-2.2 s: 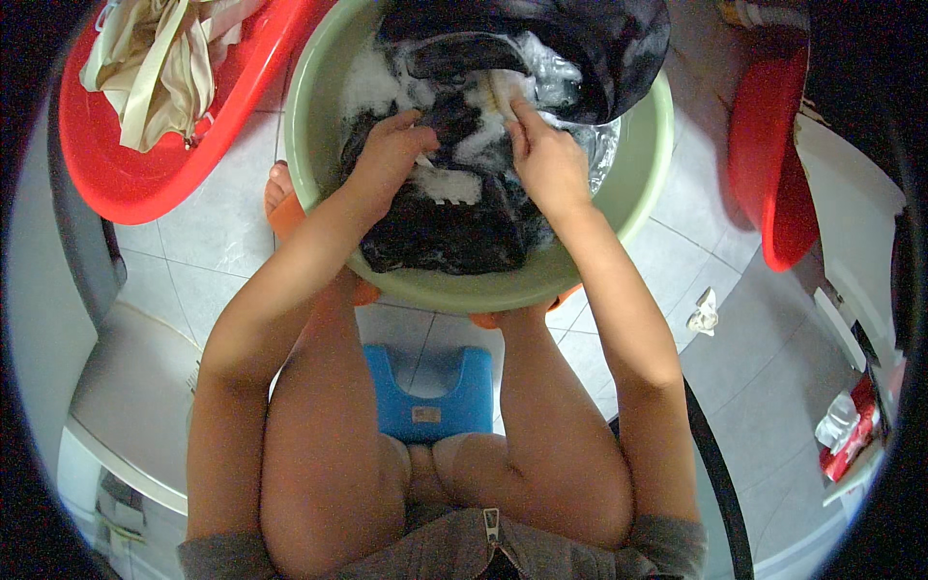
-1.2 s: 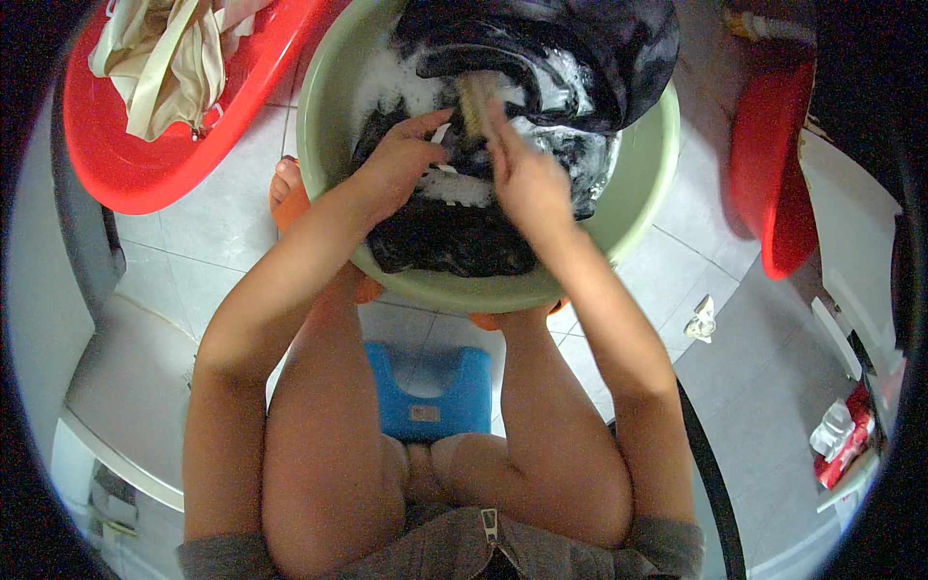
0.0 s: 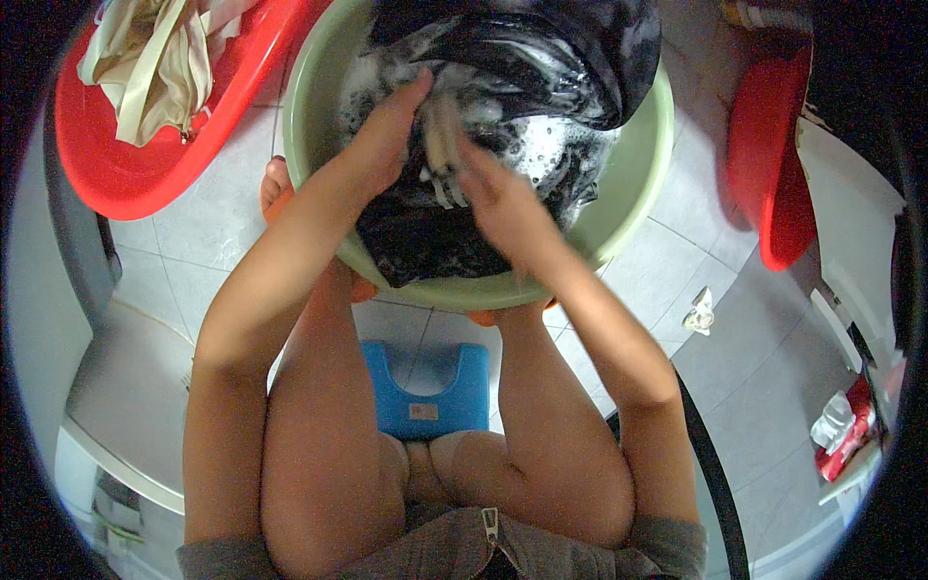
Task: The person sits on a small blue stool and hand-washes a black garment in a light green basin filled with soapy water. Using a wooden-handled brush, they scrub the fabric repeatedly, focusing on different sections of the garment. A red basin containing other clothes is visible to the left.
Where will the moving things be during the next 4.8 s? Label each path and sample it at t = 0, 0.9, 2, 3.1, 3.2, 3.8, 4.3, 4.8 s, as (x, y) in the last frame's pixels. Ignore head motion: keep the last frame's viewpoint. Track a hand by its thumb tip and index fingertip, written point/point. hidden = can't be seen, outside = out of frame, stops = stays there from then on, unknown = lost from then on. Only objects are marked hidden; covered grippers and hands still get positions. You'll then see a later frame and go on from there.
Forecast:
wooden-handled scrub brush: (447, 142) (501, 113) (486, 94) (447, 144) (476, 112) (449, 145) (442, 160) (473, 110)
left hand: (425, 76)/(442, 89) (419, 96)/(440, 102) (456, 145)/(451, 105) (407, 95)/(440, 105) (404, 99)/(437, 102) (454, 57)/(456, 75) (411, 77)/(440, 90) (418, 82)/(451, 97)
right hand: (466, 167)/(465, 135) (505, 150)/(514, 107) (495, 136)/(499, 101) (468, 186)/(470, 138) (488, 156)/(494, 110) (468, 188)/(469, 144) (461, 194)/(461, 153) (482, 145)/(489, 108)

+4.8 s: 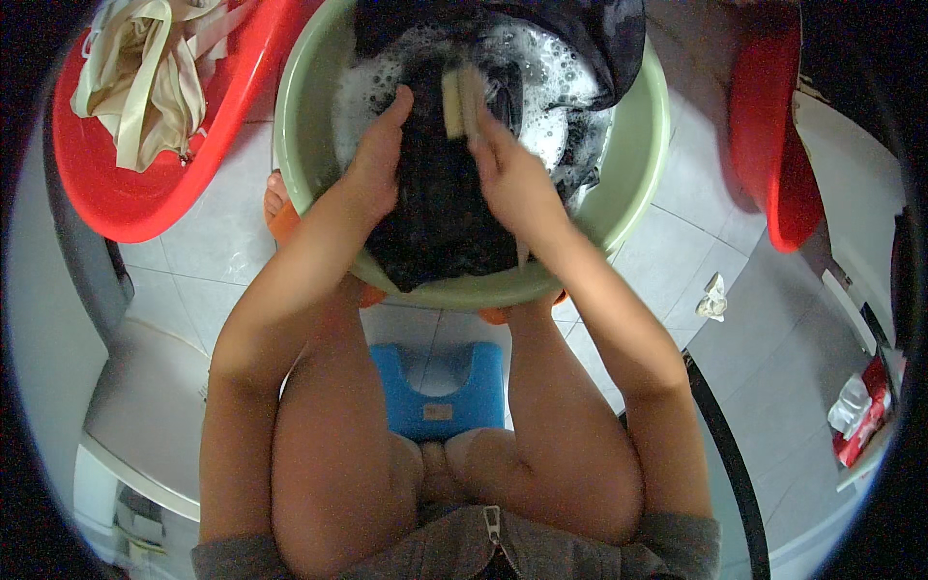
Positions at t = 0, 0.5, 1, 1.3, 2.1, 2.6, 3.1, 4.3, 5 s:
wooden-handled scrub brush: (464, 110) (465, 82) (504, 64) (519, 135) (437, 168) (516, 72) (532, 128) (443, 80) (423, 148)
left hand: (406, 87)/(442, 98) (442, 114)/(452, 111) (410, 87)/(420, 76) (395, 131)/(421, 123) (406, 108)/(433, 114) (374, 63)/(416, 54) (365, 33)/(390, 24) (429, 143)/(431, 105) (398, 89)/(432, 99)
right hand: (476, 144)/(480, 107) (473, 119)/(475, 84) (510, 108)/(519, 69) (525, 185)/(539, 133) (465, 200)/(459, 153) (524, 104)/(531, 65) (543, 161)/(547, 122) (464, 123)/(461, 84) (445, 185)/(443, 135)

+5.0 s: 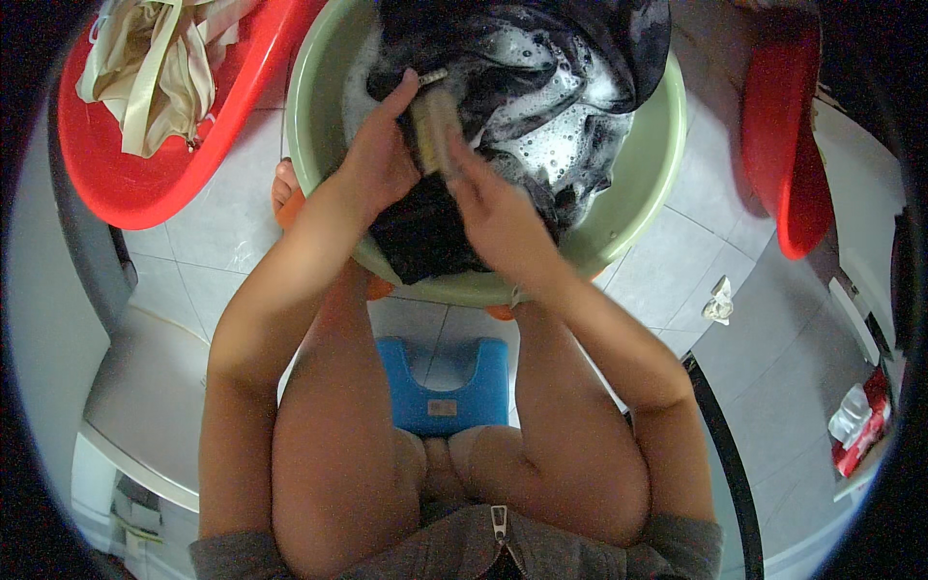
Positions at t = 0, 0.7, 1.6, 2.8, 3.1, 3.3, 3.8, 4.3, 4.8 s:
wooden-handled scrub brush: (438, 139) (433, 143) (481, 108) (419, 42) (473, 23) (523, 17) (457, 124) (481, 108) (459, 97)
left hand: (414, 79)/(447, 90) (403, 91)/(437, 89) (411, 96)/(444, 95) (419, 121)/(426, 121) (423, 121)/(428, 134) (406, 124)/(418, 134) (415, 119)/(426, 104) (406, 110)/(443, 110) (429, 124)/(439, 87)
right hand: (459, 178)/(459, 127) (454, 180)/(452, 137) (488, 146)/(497, 108) (441, 118)/(451, 99) (482, 95)/(498, 81) (521, 76)/(539, 67) (491, 172)/(493, 120) (493, 147)/(493, 108) (475, 146)/(475, 104)

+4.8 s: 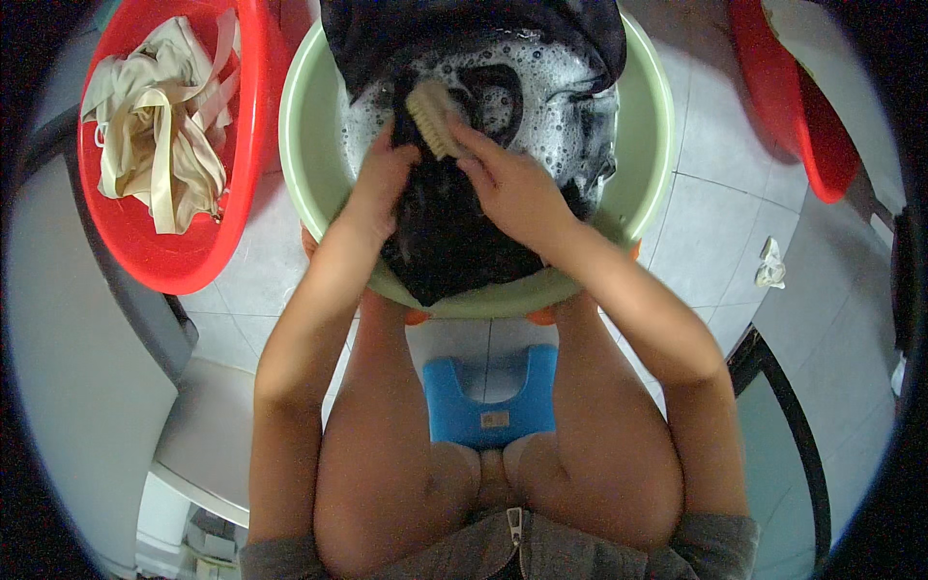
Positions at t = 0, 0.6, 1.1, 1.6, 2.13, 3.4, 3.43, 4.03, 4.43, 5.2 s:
wooden-handled scrub brush: (438, 125) (430, 159) (443, 182) (443, 136) (424, 99) (445, 96) (445, 96) (451, 84) (498, 143) (445, 153)
left hand: (422, 155)/(424, 117) (435, 176)/(422, 127) (405, 163)/(401, 119) (424, 134)/(434, 133) (403, 131)/(432, 126) (405, 128)/(444, 126) (403, 128)/(441, 125) (370, 106)/(411, 98) (445, 210)/(421, 151) (400, 118)/(423, 109)
right hand: (465, 166)/(456, 126) (455, 188)/(446, 150) (474, 217)/(465, 173) (462, 175)/(460, 138) (444, 135)/(445, 90) (459, 143)/(452, 100) (460, 145)/(452, 101) (478, 124)/(471, 78) (514, 175)/(517, 131) (463, 194)/(459, 154)

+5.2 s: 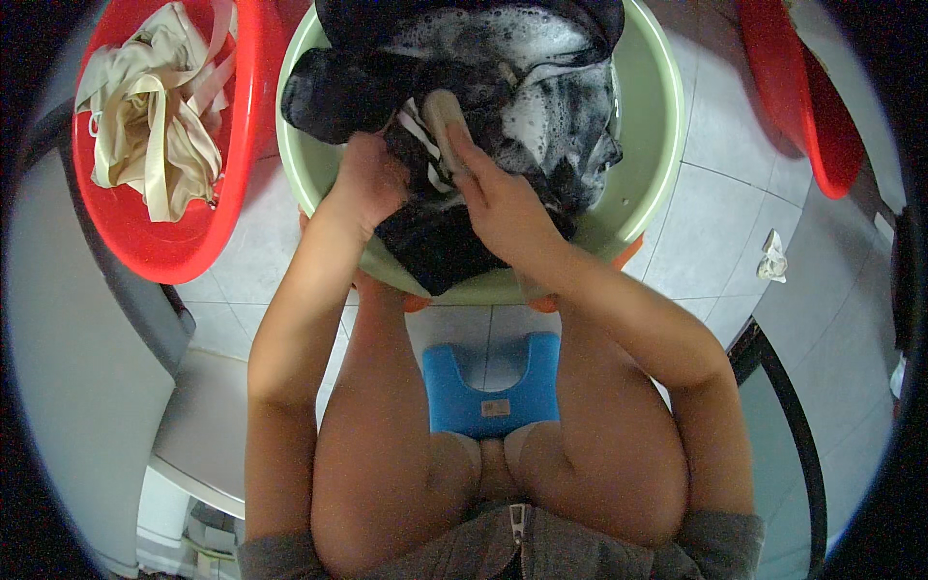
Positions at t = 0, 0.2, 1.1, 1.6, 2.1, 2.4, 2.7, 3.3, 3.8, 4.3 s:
wooden-handled scrub brush: (447, 135) (435, 86) (449, 150) (473, 140) (448, 104) (463, 138) (470, 108) (447, 130) (470, 98) (419, 159)
left hand: (401, 99)/(423, 90) (420, 108)/(434, 102) (417, 106)/(431, 98) (424, 102)/(449, 102) (419, 108)/(445, 113) (419, 101)/(445, 103) (416, 94)/(447, 91) (408, 109)/(438, 95) (398, 105)/(429, 96) (378, 126)/(408, 111)
right hand: (465, 177)/(460, 136) (445, 126)/(443, 87) (469, 177)/(462, 130) (503, 174)/(489, 131) (471, 144)/(465, 95) (481, 179)/(477, 135) (470, 140)/(478, 99) (459, 166)/(460, 117) (479, 120)/(489, 81) (438, 197)/(432, 149)

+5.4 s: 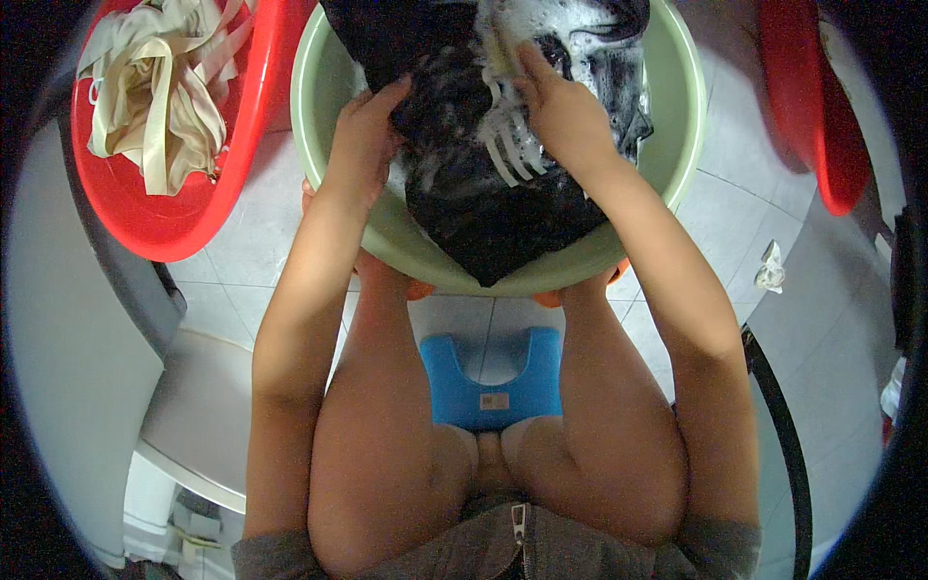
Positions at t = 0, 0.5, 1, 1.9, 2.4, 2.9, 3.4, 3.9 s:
wooden-handled scrub brush: (502, 55) (423, 93) (408, 94) (438, 169) (437, 164) (438, 164) (490, 68) (513, 117)
black garment with white stripes: (481, 128) (492, 118) (488, 114) (488, 124) (489, 123) (486, 123) (485, 128) (498, 115)
left hand: (403, 80)/(414, 83) (409, 101)/(431, 88) (392, 105)/(426, 100) (376, 104)/(399, 108) (381, 99)/(415, 92) (385, 99)/(420, 87) (460, 123)/(463, 111) (448, 115)/(437, 107)
right hand: (526, 83)/(524, 43) (448, 128)/(441, 75) (437, 134)/(429, 75) (466, 208)/(459, 144) (458, 195)/(455, 145) (461, 201)/(457, 149) (510, 106)/(505, 53) (543, 162)/(536, 109)

